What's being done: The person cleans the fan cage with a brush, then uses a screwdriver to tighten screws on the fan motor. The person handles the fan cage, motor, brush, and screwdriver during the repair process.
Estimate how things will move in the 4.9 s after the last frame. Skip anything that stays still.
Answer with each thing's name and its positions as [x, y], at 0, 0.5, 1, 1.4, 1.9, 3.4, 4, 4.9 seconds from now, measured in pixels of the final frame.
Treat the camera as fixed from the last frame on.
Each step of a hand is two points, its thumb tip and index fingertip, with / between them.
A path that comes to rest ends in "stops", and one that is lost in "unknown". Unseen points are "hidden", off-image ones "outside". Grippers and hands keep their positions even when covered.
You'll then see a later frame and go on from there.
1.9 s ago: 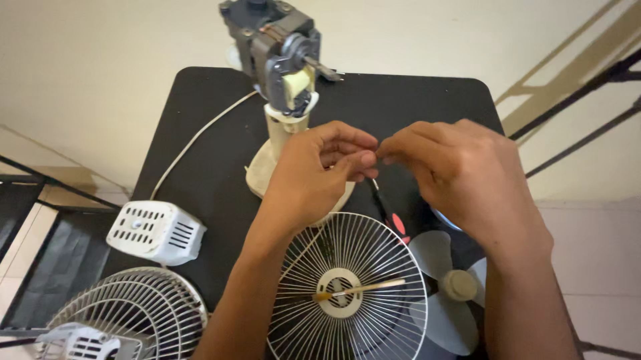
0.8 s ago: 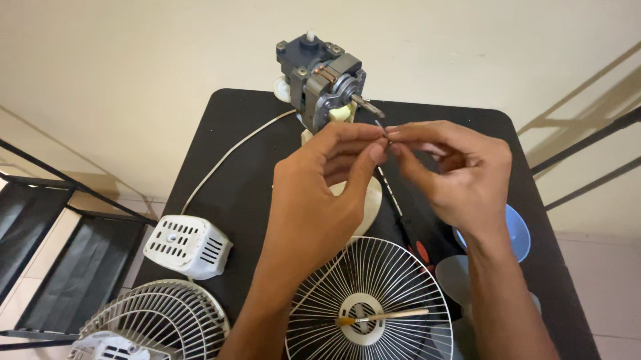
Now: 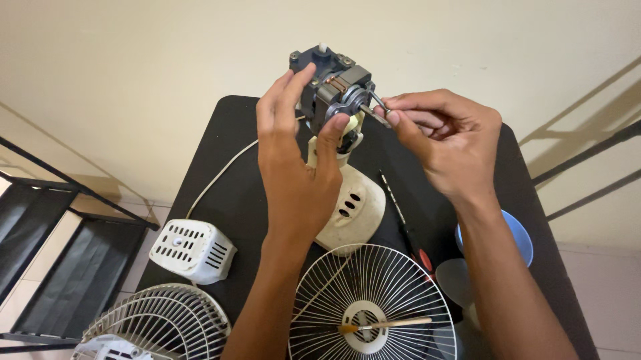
long metal screw: [380, 102] [381, 102] [375, 95] stops
screwdriver with black and red handle: [408, 229] [408, 229] [408, 229] [408, 229] [399, 217] [477, 187] [481, 188] [483, 187]
left hand: [345, 113]/[311, 75] [338, 113]/[315, 77] [337, 115]/[316, 76] [335, 112]/[309, 75] [349, 124]/[288, 76] [352, 127]/[292, 77] stops
right hand: [394, 115]/[394, 99] [397, 115]/[396, 99] [384, 104]/[397, 79] [379, 104]/[383, 88] [393, 222]/[416, 215] [485, 215]/[499, 170] [486, 216]/[502, 173] [489, 218]/[505, 174]

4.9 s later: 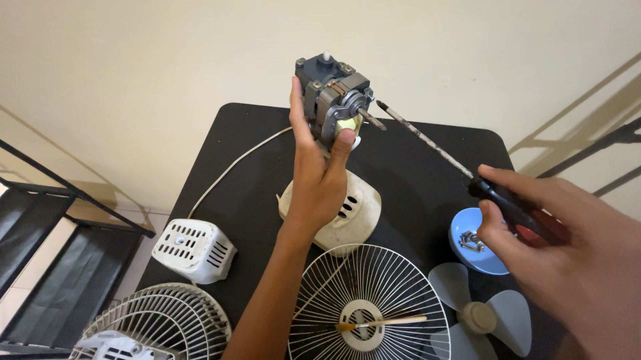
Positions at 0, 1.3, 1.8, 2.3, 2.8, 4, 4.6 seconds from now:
screwdriver with black and red handle: [473, 180] [476, 169] [484, 168] [481, 169] [475, 171] stops
right hand: [480, 212]/[494, 171] [493, 187]/[514, 169] [498, 202]/[521, 180] [499, 201]/[539, 180] [491, 206]/[530, 180] [486, 201]/[537, 164] [485, 204]/[537, 168]

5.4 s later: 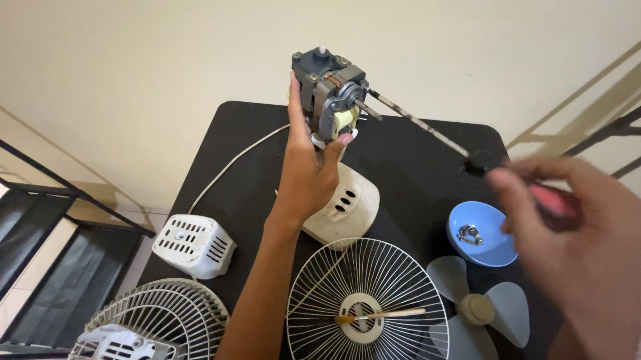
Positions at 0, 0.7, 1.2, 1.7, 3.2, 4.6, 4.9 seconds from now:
left hand: [348, 133]/[293, 77] [349, 134]/[295, 72] [292, 75]/[327, 88] [297, 74]/[330, 91] [295, 73]/[311, 87] [302, 77]/[313, 79] [302, 74]/[315, 80]
right hand: [501, 187]/[519, 180] [484, 189]/[506, 151] [475, 193]/[509, 167] [473, 180]/[505, 150] [472, 180]/[501, 152] [488, 168]/[479, 177] [478, 183]/[494, 160]

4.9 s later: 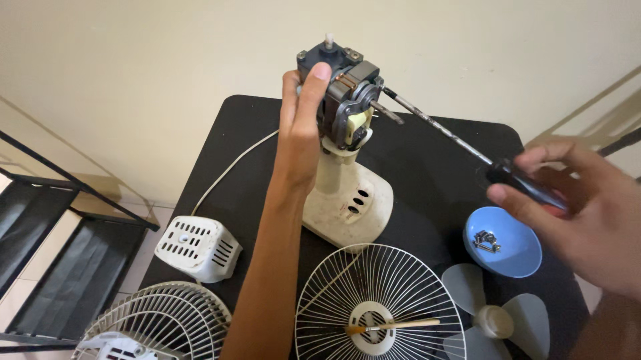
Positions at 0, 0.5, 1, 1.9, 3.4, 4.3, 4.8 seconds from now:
screwdriver with black and red handle: [489, 163] [496, 159] [503, 149] [495, 157] [491, 158] [499, 151] [483, 160]
right hand: [502, 187]/[520, 163] [529, 168]/[527, 170] [524, 177]/[531, 176] [522, 171]/[523, 190] [504, 191]/[526, 153] [518, 183]/[533, 161] [504, 180]/[510, 158]

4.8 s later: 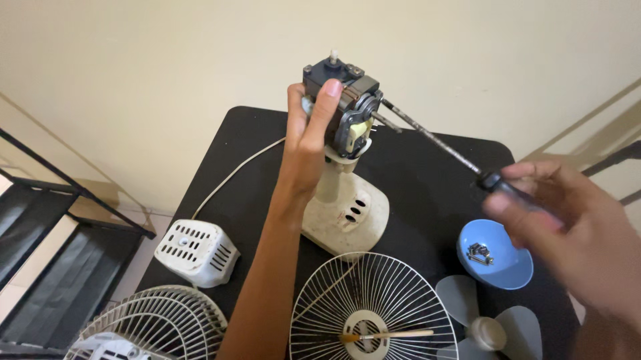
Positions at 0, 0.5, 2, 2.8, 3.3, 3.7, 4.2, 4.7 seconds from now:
screwdriver with black and red handle: [479, 173] [485, 162] [493, 148] [496, 149] [491, 154] [486, 159] [494, 155] [494, 155]
right hand: [499, 193]/[505, 172] [517, 174]/[517, 180] [534, 167]/[543, 164] [532, 163]/[543, 159] [517, 184]/[541, 158] [529, 168]/[518, 202] [513, 187]/[539, 163] [516, 169]/[524, 164]

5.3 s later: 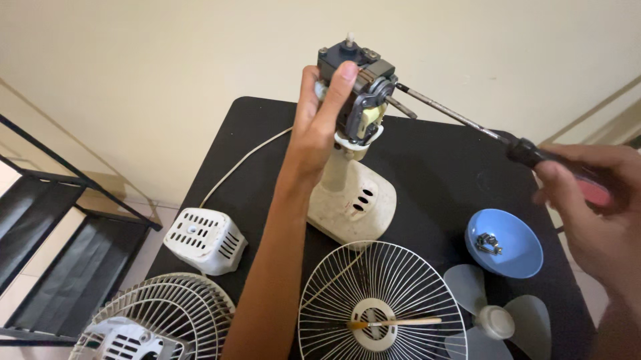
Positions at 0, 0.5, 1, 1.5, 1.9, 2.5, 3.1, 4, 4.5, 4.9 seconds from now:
right hand: [540, 163]/[549, 156] [532, 168]/[559, 141] [544, 157]/[542, 161] [542, 182]/[558, 154] [555, 160]/[544, 156] [552, 160]/[572, 142] [532, 178]/[555, 150] [531, 186]/[570, 143] [544, 174]/[549, 166] [532, 190]/[549, 166]

